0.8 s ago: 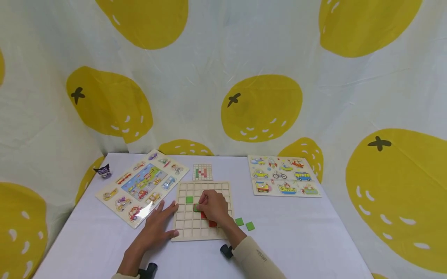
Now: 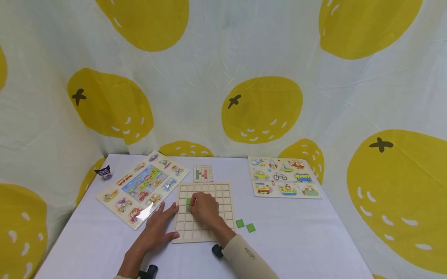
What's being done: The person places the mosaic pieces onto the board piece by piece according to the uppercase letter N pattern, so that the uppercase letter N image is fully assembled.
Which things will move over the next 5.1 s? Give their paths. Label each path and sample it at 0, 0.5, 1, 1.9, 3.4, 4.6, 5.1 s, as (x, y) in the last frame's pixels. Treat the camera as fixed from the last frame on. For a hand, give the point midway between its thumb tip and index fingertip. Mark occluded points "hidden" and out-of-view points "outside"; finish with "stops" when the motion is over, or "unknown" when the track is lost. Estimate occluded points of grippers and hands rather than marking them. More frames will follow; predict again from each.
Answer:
green square mosaic tile: (240, 223) (240, 223) (240, 223) (241, 223) (201, 215) (188, 216) (189, 216)
right hand: (193, 210) (202, 207) (235, 211) (245, 223) (207, 214) (194, 216) (210, 215)

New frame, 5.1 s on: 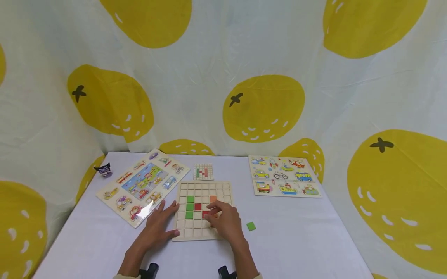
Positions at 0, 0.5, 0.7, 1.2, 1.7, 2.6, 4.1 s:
green square mosaic tile: (251, 226) (251, 226) (251, 226) (250, 234) (249, 238) (215, 234) (188, 223)
right hand: (210, 214) (248, 223) (256, 228) (253, 235) (252, 239) (222, 234) (194, 222)

